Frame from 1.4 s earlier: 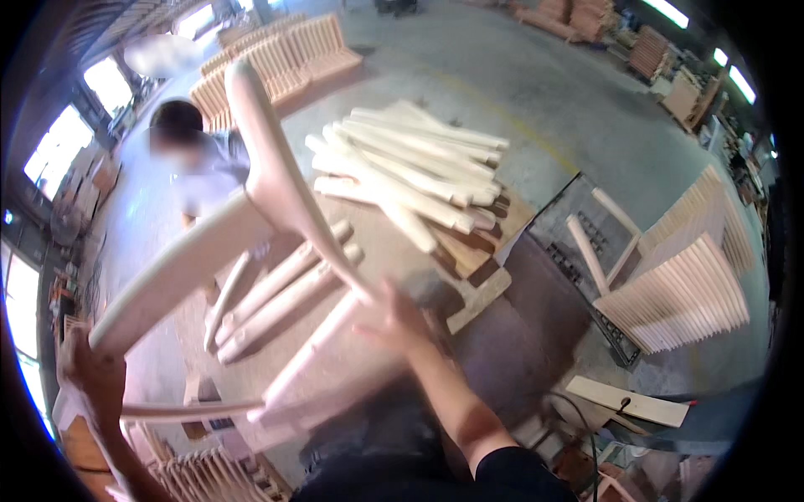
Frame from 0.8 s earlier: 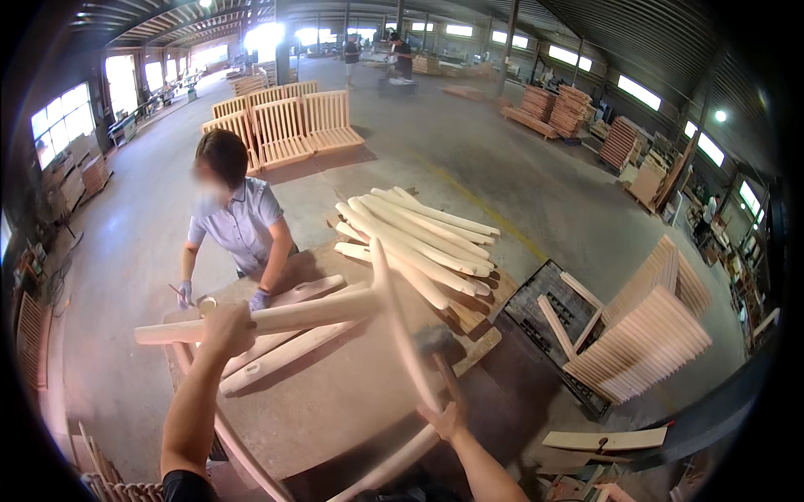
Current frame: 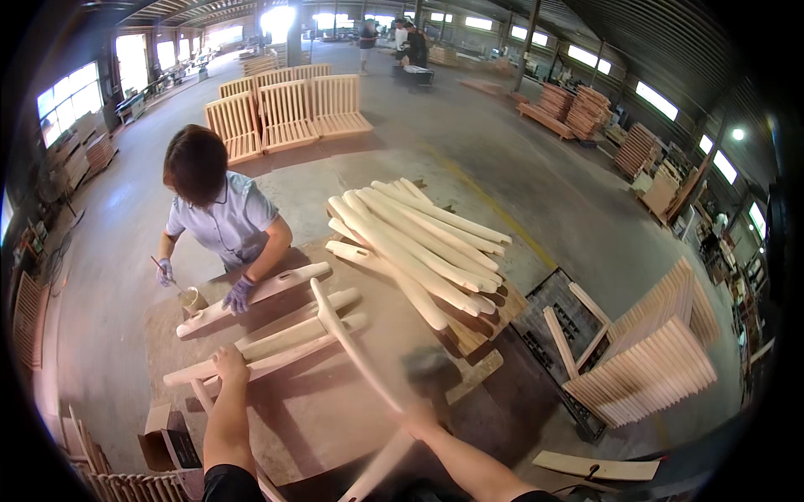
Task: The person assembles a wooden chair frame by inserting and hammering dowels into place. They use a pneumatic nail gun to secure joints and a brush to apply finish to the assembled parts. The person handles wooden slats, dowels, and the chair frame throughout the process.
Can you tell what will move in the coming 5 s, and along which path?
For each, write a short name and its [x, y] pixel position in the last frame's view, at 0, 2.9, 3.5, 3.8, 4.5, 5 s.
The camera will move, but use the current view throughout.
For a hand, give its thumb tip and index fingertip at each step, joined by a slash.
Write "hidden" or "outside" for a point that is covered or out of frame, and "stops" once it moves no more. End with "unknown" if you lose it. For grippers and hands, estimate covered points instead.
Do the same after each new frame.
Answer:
right hand: [388, 415]/[402, 411] outside unknown

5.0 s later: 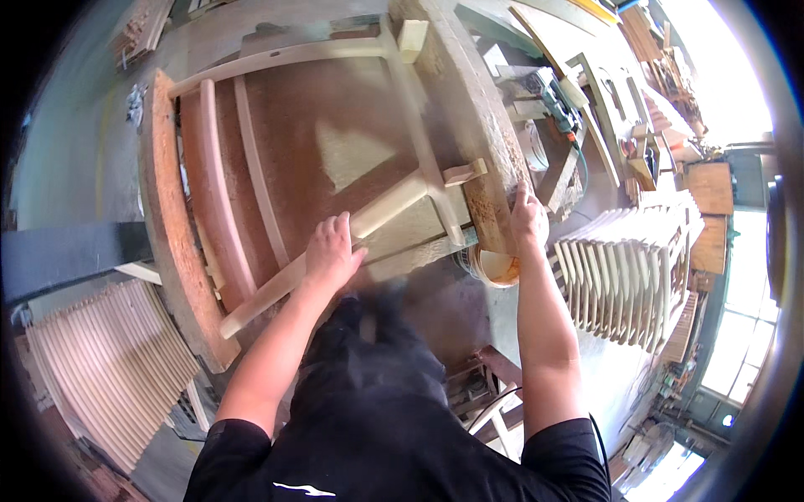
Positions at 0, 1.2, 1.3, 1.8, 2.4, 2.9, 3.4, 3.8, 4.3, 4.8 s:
wooden chair side frame: [314, 151] [345, 129] [342, 126] [362, 123] hidden hidden hidden hidden hidden hidden
yellow toothbrush-style brush: hidden [513, 168] [513, 168] [517, 164] [521, 156] [628, 175] hidden hidden hidden hidden
left hand: [361, 250]/[346, 218] [366, 237]/[349, 222] [368, 234]/[348, 220] [367, 229]/[351, 216] outside outside outside outside outside outside
right hand: [520, 182]/[518, 200] [529, 189]/[522, 201] [529, 188]/[521, 201] [525, 186]/[519, 203] [526, 178]/[519, 184] [677, 274]/[684, 235] unknown

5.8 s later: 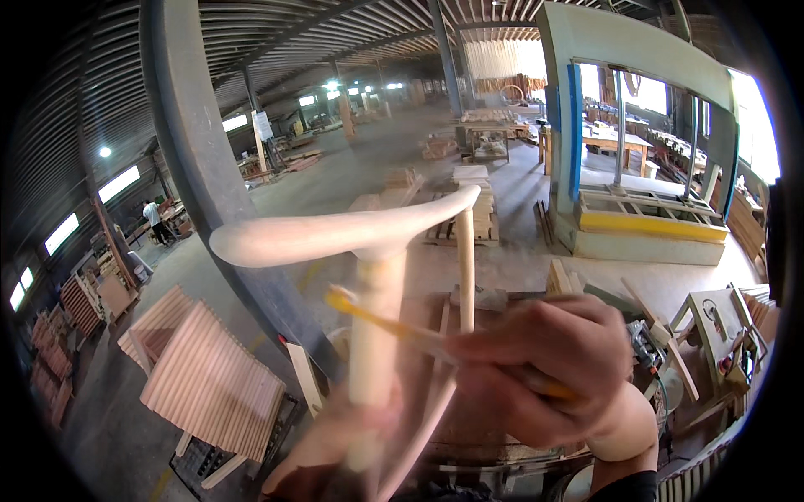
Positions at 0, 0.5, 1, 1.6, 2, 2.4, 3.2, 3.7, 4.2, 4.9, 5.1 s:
wooden chair side frame: [396, 320] [373, 314] [373, 302] [412, 269] [498, 317] [626, 325] hidden hidden hidden hidden hidden
yellow toothbrush-style brush: [415, 335] [559, 276] [600, 396] hidden hidden hidden hidden hidden hidden hidden hidden
left hand: [390, 417]/[396, 395] [319, 378]/[320, 353] [305, 333]/[297, 311] [323, 219]/[310, 195] [427, 266]/[398, 241] [533, 262]/[528, 275] unknown
right hand: [477, 364]/[478, 356] [602, 302]/[592, 297] [605, 412]/[604, 417] [614, 353]/[646, 329] [563, 431]/[602, 413] [581, 497]/[600, 495] unknown

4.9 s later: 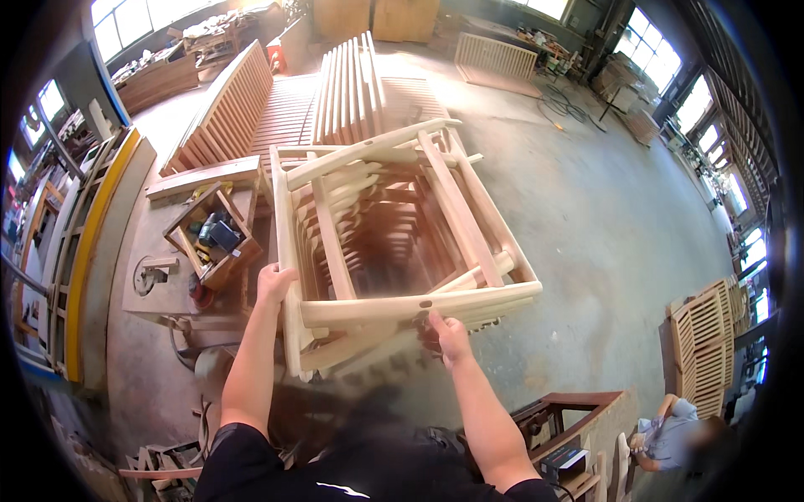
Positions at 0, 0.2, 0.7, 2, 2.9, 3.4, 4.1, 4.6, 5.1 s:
wooden chair side frame: [389, 232] [389, 231] [385, 234] [385, 234] [401, 248] [399, 247] [402, 241] [412, 225] [412, 225]
left hand: [293, 274]/[292, 276] [297, 281]/[294, 270] [303, 330]/[305, 301] [304, 330]/[306, 297] [298, 317]/[298, 299] [279, 303]/[293, 302] [274, 294]/[294, 295] [274, 272]/[254, 259] [478, 405]/[496, 366]
right hand: [434, 309]/[426, 320] [453, 300]/[442, 309] [463, 290]/[457, 291] [468, 287]/[462, 288] [466, 313]/[452, 318] [452, 399]/[446, 405] [445, 421]/[438, 423] [453, 424]/[441, 427] [475, 497]/[475, 495]

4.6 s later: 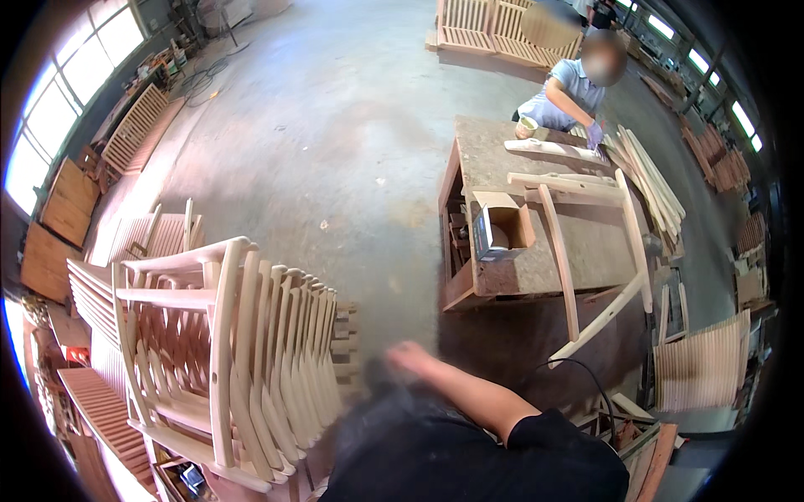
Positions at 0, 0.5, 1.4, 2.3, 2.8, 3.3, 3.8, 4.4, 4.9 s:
wooden chair side frame: [593, 251] [593, 251] [599, 245] [706, 277] [733, 405] [663, 490] outside stops
left hand: [206, 457]/[200, 466] [339, 350]/[294, 325] [544, 274]/[529, 273] [649, 261]/[641, 264] [748, 333]/[747, 329] [697, 437]/[698, 432] [640, 479]/[640, 475] [627, 479]/[631, 481] [603, 475]/[604, 491]
right hand: [387, 352]/[390, 362] [482, 357]/[483, 353] [557, 342]/[553, 358] [644, 365]/[647, 377] [664, 486]/[662, 478] [608, 496]/[611, 487] [567, 496]/[564, 489] [558, 499]/[554, 490] outside

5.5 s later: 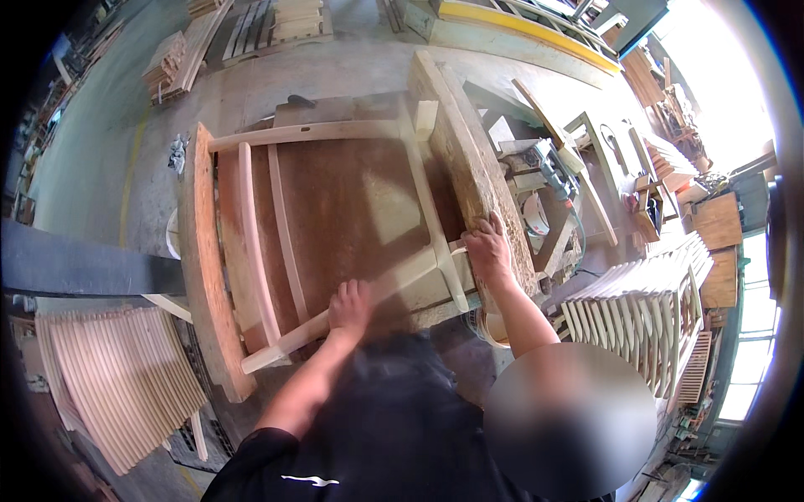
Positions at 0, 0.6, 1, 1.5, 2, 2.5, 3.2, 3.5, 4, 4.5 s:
left hand: [368, 303]/[361, 288] [364, 297]/[361, 289] [366, 306]/[361, 286] [364, 306]/[360, 284] [365, 303]/[359, 287] [370, 303]/[366, 296] [373, 297]/[371, 296] [373, 295]/[372, 296] [380, 299]/[376, 295] [389, 304]/[374, 291]

